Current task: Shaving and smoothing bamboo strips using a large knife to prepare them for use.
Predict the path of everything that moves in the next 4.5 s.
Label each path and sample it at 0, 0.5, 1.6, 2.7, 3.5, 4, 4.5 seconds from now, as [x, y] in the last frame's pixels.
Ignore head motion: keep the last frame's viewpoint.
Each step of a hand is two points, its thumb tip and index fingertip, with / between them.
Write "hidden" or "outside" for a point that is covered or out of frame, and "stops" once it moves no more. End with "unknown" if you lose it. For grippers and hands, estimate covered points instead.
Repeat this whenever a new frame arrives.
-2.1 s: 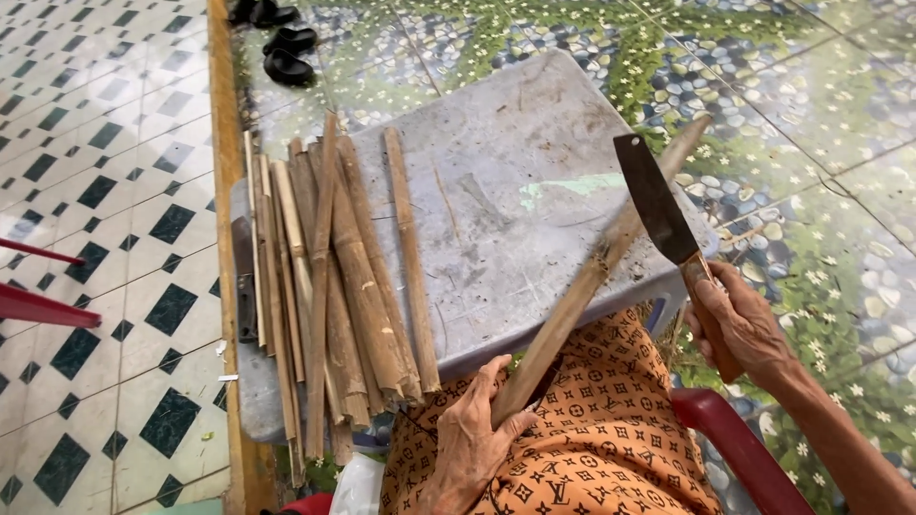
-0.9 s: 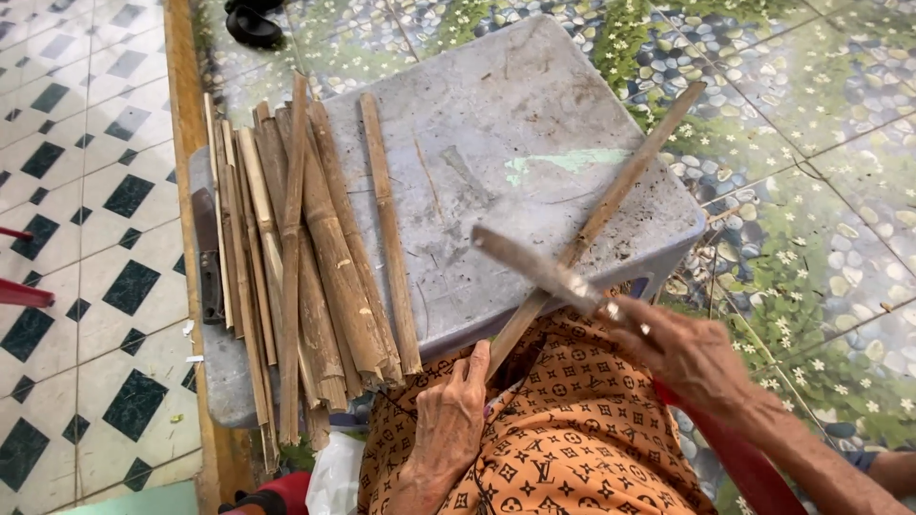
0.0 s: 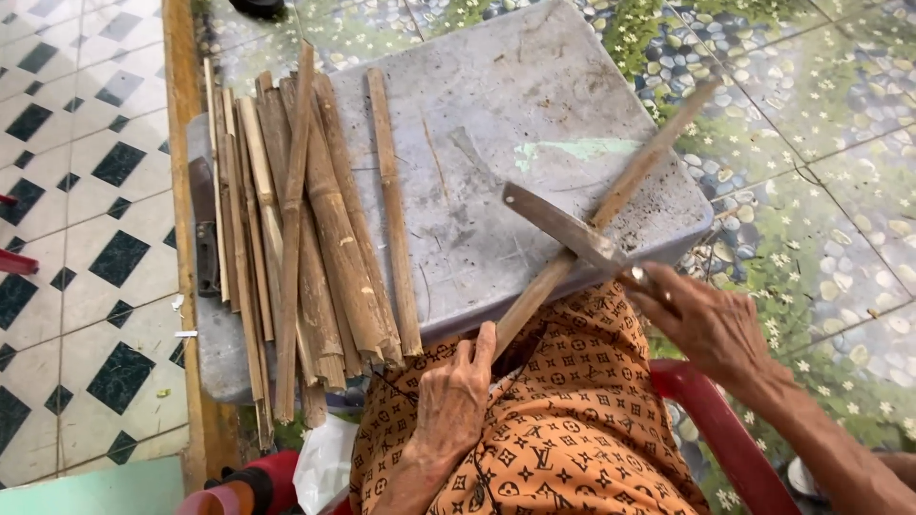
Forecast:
large knife with wooden handle: [593, 249] [613, 246] [606, 230] [633, 236] [634, 238] [689, 202] [680, 201]
left hand: [484, 356]/[483, 319] [514, 374]/[488, 325] [507, 362]/[518, 347] [492, 352]/[502, 341] stops
right hand: [641, 309]/[639, 281] [653, 292]/[639, 284] [652, 290]/[652, 282] [664, 273]/[645, 298] [672, 267]/[658, 293] [682, 239]/[661, 279] [698, 240]/[682, 264]

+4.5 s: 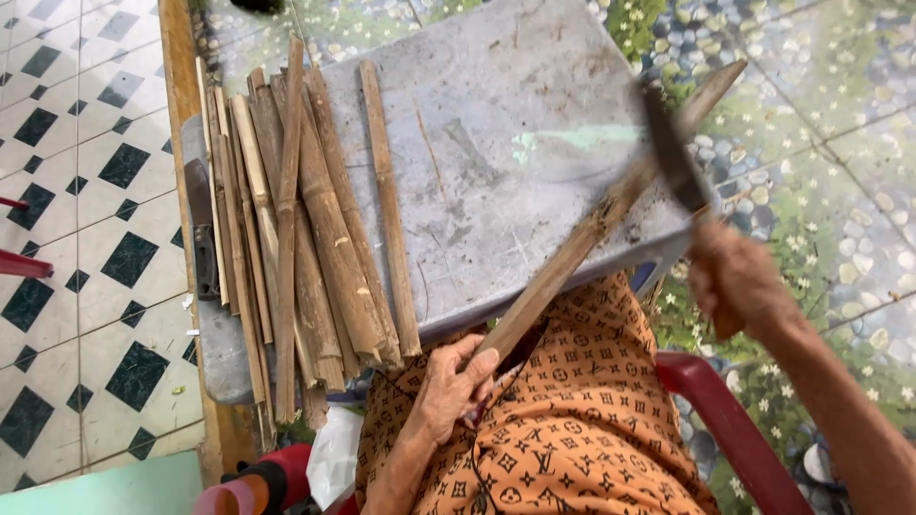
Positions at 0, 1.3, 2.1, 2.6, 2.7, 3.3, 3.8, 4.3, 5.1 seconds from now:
large knife with wooden handle: [688, 193] [638, 236] [640, 231] [640, 232] [650, 222] [672, 204] [634, 229] [698, 192] [634, 229]
right hand: [707, 234]/[691, 259] [677, 264]/[668, 290] [658, 271]/[660, 286] [663, 272]/[662, 297] [677, 261]/[667, 284] [671, 260]/[664, 283] [659, 266]/[656, 290] [699, 235]/[691, 257] [665, 258]/[659, 282]

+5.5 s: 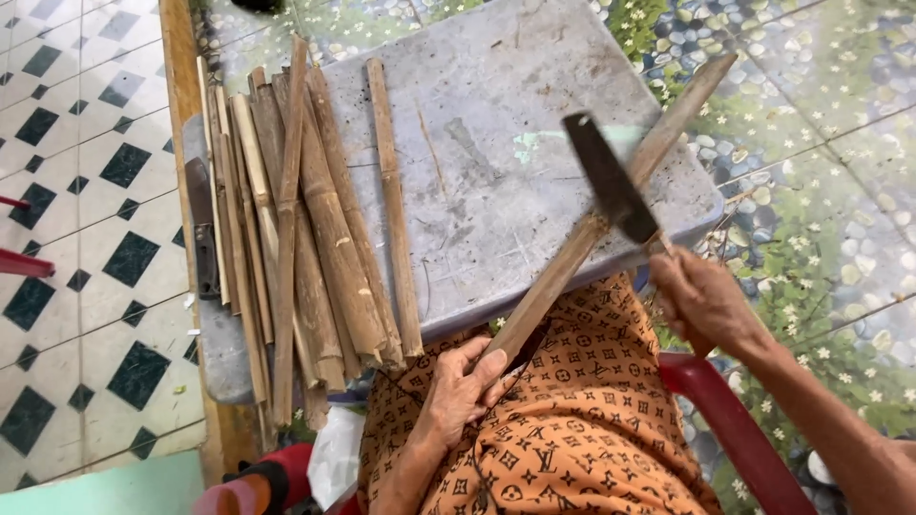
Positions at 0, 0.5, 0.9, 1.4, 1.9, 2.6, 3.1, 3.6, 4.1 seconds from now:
large knife with wooden handle: [638, 225] [635, 222] [654, 204] [634, 223] [640, 222] [710, 164] [619, 221] [637, 209] [610, 227]
long bamboo strip with pointed tip: [593, 219] [597, 218] [604, 214] [597, 215] [602, 216] [608, 210] [601, 214] [611, 213] [598, 214]
right hand: [664, 255]/[658, 279] [654, 257]/[648, 284] [675, 241]/[671, 256] [654, 257]/[649, 291] [660, 253]/[652, 285] [702, 224]/[690, 238] [650, 263]/[667, 261] [654, 258]/[666, 254] [628, 278]/[639, 271]

